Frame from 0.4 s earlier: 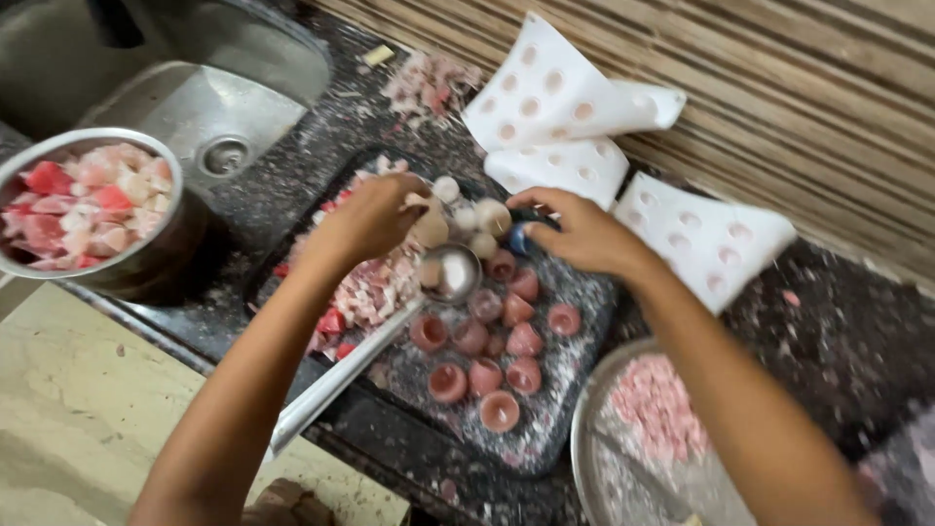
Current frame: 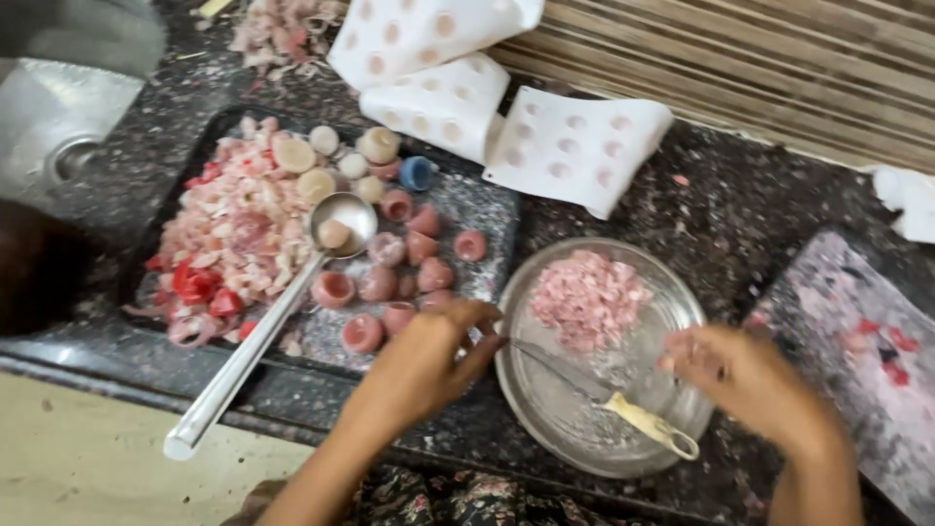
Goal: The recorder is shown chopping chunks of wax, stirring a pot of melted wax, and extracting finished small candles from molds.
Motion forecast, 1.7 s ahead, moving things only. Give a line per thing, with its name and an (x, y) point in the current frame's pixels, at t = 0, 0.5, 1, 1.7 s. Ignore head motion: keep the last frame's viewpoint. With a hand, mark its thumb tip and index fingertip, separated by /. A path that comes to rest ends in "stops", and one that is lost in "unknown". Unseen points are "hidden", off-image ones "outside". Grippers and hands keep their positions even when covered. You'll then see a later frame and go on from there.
knife with cream handle: (606, 397) (780, 410) outside outside
small bunch of red wax scraps: hidden (866, 335) (866, 335) (806, 318)
left hand: (493, 338)/(490, 317) (631, 372)/(619, 345) (925, 435)/(898, 378) (927, 419)/(926, 290)
right hand: (657, 366)/(655, 348) (826, 469)/(813, 432) outside outside

